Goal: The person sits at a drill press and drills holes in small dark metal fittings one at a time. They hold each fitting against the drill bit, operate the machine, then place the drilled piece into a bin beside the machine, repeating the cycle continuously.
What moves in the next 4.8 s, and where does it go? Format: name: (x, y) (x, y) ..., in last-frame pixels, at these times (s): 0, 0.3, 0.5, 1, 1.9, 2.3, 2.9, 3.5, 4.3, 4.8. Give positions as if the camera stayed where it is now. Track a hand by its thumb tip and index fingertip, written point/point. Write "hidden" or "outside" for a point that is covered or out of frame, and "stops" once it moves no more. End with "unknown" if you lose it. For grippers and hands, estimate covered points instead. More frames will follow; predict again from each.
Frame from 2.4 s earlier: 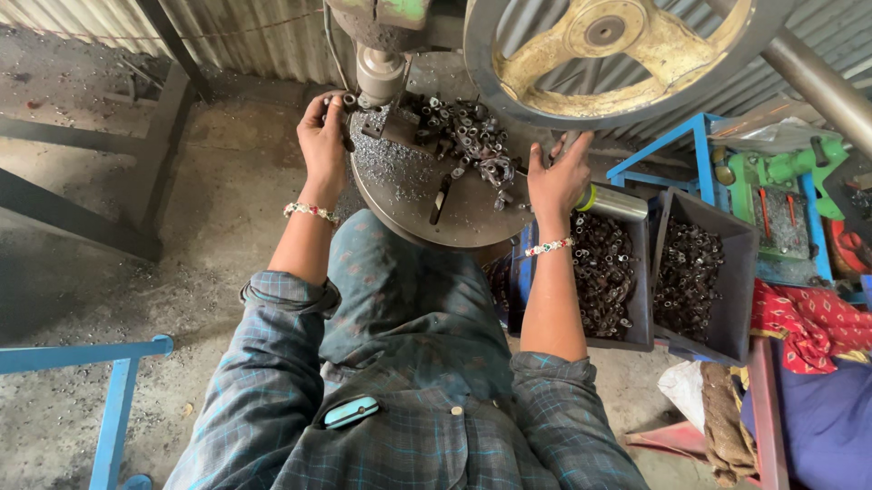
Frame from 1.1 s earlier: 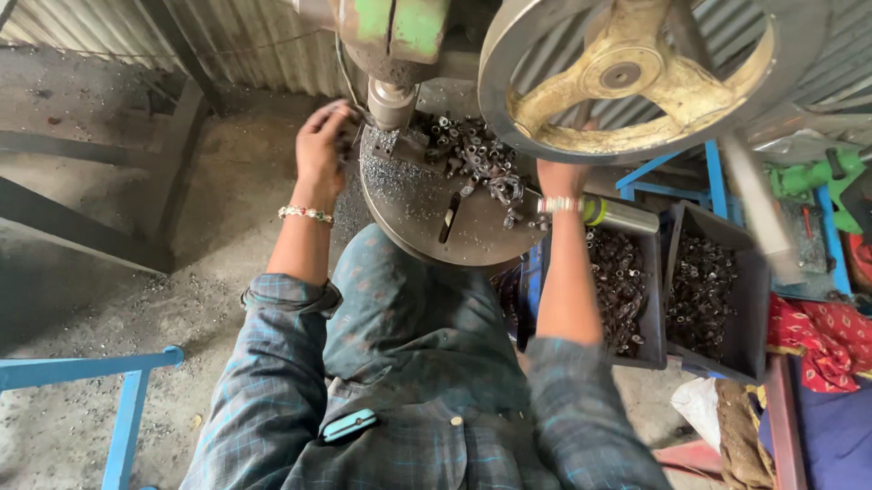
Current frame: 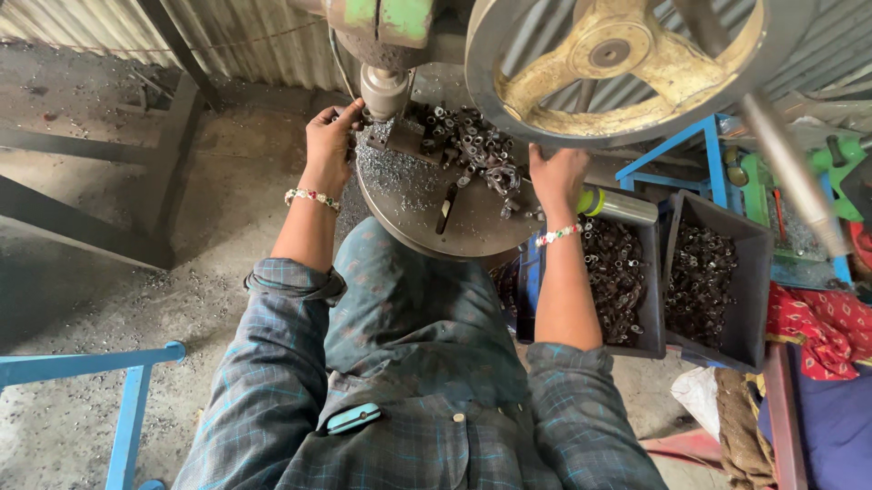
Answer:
steel drill press feed lever: (774, 143) (678, 186) (636, 173) (824, 60) (864, 88) (868, 99) (867, 105) (846, 86) (844, 81) (820, 114)
handful of small dark metal fittings: (349, 129) (351, 123) (353, 115) (333, 129) (453, 174) (458, 203) (474, 217) (325, 148) (348, 120) (342, 120)
left hand: (361, 96)/(356, 111) (363, 91)/(356, 104) (365, 86)/(359, 100) (339, 96)/(337, 115) (469, 199)/(456, 176) (476, 213)/(462, 201) (484, 238)/(480, 230) (338, 131)/(328, 135) (366, 101)/(355, 105) (353, 101)/(349, 104)
right hand: (530, 138)/(559, 118) (526, 69)/(577, 35) (531, 39)/(575, 5) (540, 163)/(574, 154) (546, 150)/(575, 139) (548, 149)/(576, 136) (547, 148)/(576, 138) (548, 147)/(574, 141) (548, 145)/(572, 140) (543, 134)/(565, 119)

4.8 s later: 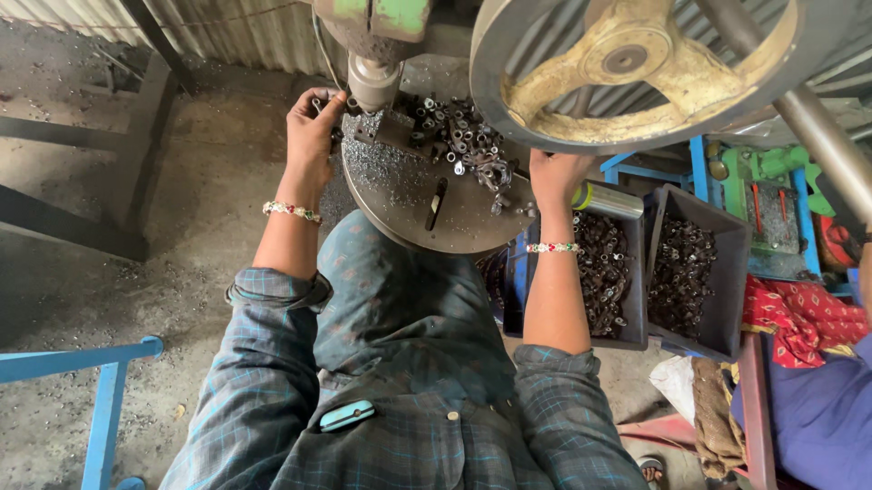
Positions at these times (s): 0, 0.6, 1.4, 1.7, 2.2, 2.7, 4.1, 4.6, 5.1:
steel drill press feed lever: (807, 120) (627, 178) (806, 104) (808, 104) (810, 105) (812, 101) (778, 148) (825, 99) (841, 117)
handful of small dark metal fittings: (331, 114) (330, 102) (323, 116) (331, 128) (338, 134) (325, 102) (306, 105) (369, 206) (515, 195)
left hand: (343, 95)/(338, 98) (346, 85)/(342, 89) (331, 85)/(327, 95) (333, 90)/(327, 106) (334, 92)/(338, 114) (339, 82)/(331, 89) (287, 71)/(292, 76) (384, 185)/(375, 175) (536, 216)/(535, 210)
right hand: (536, 132)/(558, 118) (533, 17)/outside (530, 146)/(559, 145) (531, 145)/(561, 144) (531, 145)/(556, 145) (531, 145)/(558, 144) (532, 118)/(558, 103) (533, 152)/(573, 134) (536, 152)/(588, 131)

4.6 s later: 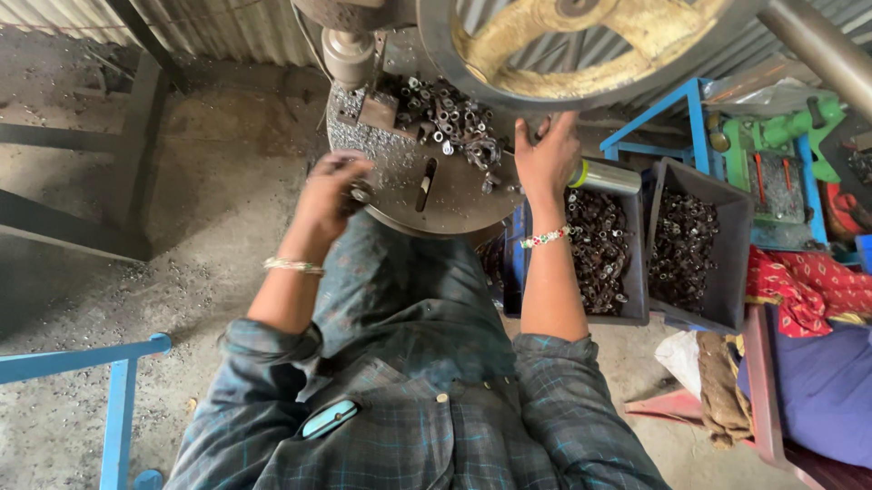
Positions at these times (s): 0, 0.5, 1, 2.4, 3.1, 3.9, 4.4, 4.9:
steel drill press feed lever: (820, 48) (838, 67) (823, 50) (808, 36) (803, 54) (632, 137) (804, 19) (794, 50)
handful of small dark metal fittings: (353, 188) (504, 172) (462, 162) (305, 90) (315, 91) (317, 91) (295, 98) (311, 105)
left hand: (367, 165)/(358, 156) (527, 192)/(526, 186) (465, 180)/(472, 169) (325, 59)/(321, 73) (320, 57)/(314, 67) (324, 58)/(318, 54) (299, 67)/(300, 81) (329, 65)/(321, 76)
right hand: (520, 124)/(560, 103) (523, 125)/(576, 100) (523, 123)/(575, 99) (525, 120)/(558, 106) (525, 115)/(550, 112) (508, 13)/outside (517, 127)/(567, 94) (515, 116)/(551, 103)

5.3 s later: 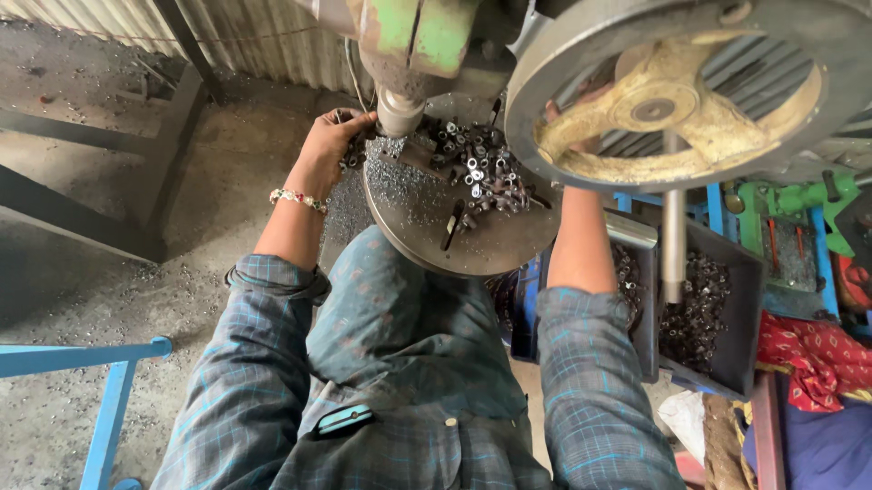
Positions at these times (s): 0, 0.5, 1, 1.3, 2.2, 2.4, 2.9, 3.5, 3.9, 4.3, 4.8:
steel drill press feed lever: (674, 218) (795, 202) (592, 188) (590, 185) (593, 170) (593, 167) (601, 163) (601, 182) stops
handful of small dark metal fittings: (354, 140) (352, 139) (346, 154) (317, 128) (455, 368) (681, 406) (670, 338) hidden hidden hidden hidden
handful of small dark metal fittings: hidden hidden hidden hidden hidden hidden hidden (464, 215) (395, 221) (347, 141) (359, 138)
left hand: (376, 110)/(370, 118) (364, 108)/(361, 114) (352, 114)/(344, 123) (299, 86)/(302, 98) (471, 341)/(476, 346) (724, 384)/(707, 390) (704, 356)/(698, 336) (478, 240)/(471, 215) (417, 212)/(413, 202) (335, 122)/(338, 122) (363, 113)/(351, 124)
right hand: (546, 93)/(590, 56) (549, 148)/(598, 132) (556, 205)/(601, 191) (552, 204)/(592, 195) (556, 210)/(596, 202) (557, 213)/(594, 209) (559, 213)/(607, 192) (557, 197)/(592, 191) stops

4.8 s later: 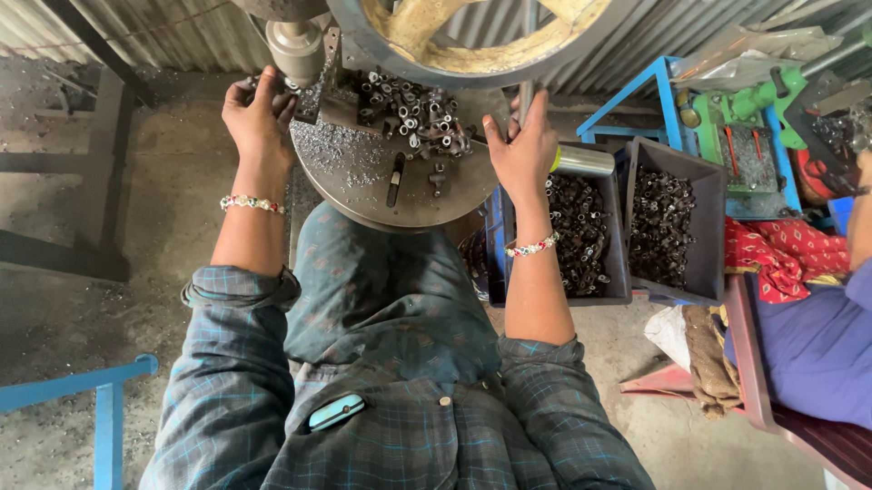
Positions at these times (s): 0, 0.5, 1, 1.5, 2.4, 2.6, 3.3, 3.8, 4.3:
steel drill press feed lever: (526, 88) (806, 10) (590, 132) (713, 90) (683, 102) (621, 135) (758, 2) stops
handful of small dark metal fittings: (272, 93) (273, 91) (261, 76) (246, 81) (280, 104) (281, 98) (171, 104) (419, 180) (299, 157)
left hand: (269, 64)/(260, 78) (274, 67)/(277, 70) (276, 52)/(275, 56) (226, 60)/(228, 61) (280, 64)/(278, 82) (279, 59)/(277, 78) (129, 59)/(134, 61) (428, 193)/(444, 185) (326, 145)/(311, 143)
right hand: (487, 119)/(520, 103) (485, 107)/(526, 78) outside (466, 81)/(505, 54) (458, 77)/(492, 44) (445, 24)/outside (476, 110)/(512, 91) (479, 114)/(530, 80) (481, 110)/(531, 74)

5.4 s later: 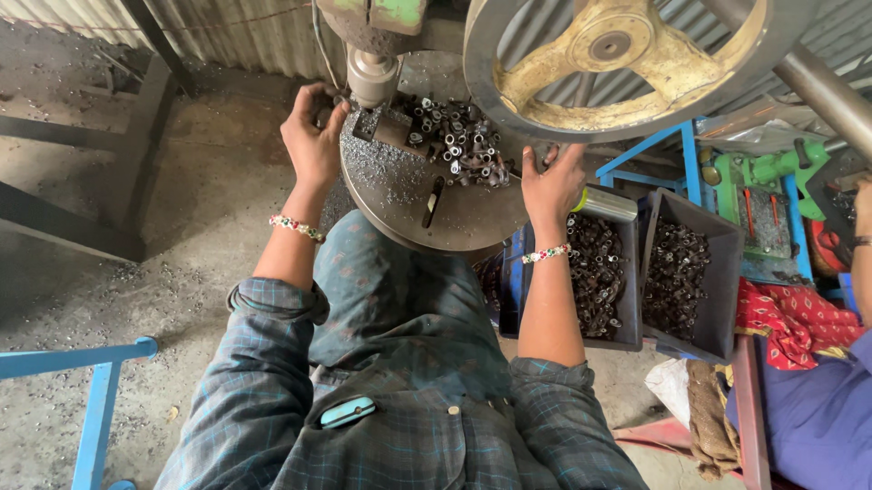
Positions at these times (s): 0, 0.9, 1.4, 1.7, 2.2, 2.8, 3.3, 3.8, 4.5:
steel drill press feed lever: (815, 93) (758, 163) (632, 170) (793, 164) (807, 85) (668, 182) (746, 185) (786, 72) (802, 77)
handful of small dark metal fittings: (331, 106) (332, 101) (326, 94) (296, 89) (327, 109) (336, 106) (316, 91) (338, 203) (439, 186)
left hand: (346, 103)/(332, 94) (345, 88)/(347, 90) (344, 80)/(346, 82) (284, 69)/(296, 78) (335, 87)/(329, 108) (347, 80)/(349, 97) (285, 58)/(301, 70) (362, 191)/(367, 177) (462, 201)/(452, 190)
right hand: (528, 150)/(570, 130) (514, 121)/(540, 105) (546, 30)/(597, 7) (516, 129)/(555, 108) (522, 155)/(573, 126) (518, 67)/(550, 41) (518, 101)/(541, 83) (529, 147)/(573, 129) (531, 148)/(578, 128)

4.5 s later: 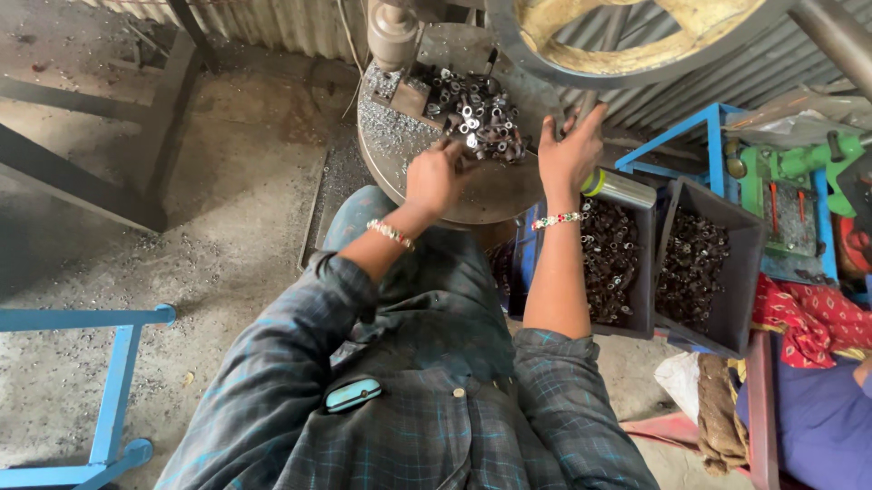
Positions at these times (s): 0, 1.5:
steel drill press feed lever: (834, 41) (838, 70)
handful of small dark metal fittings: (454, 154) (345, 76)
left hand: (476, 170)/(466, 158) (354, 55)/(346, 68)

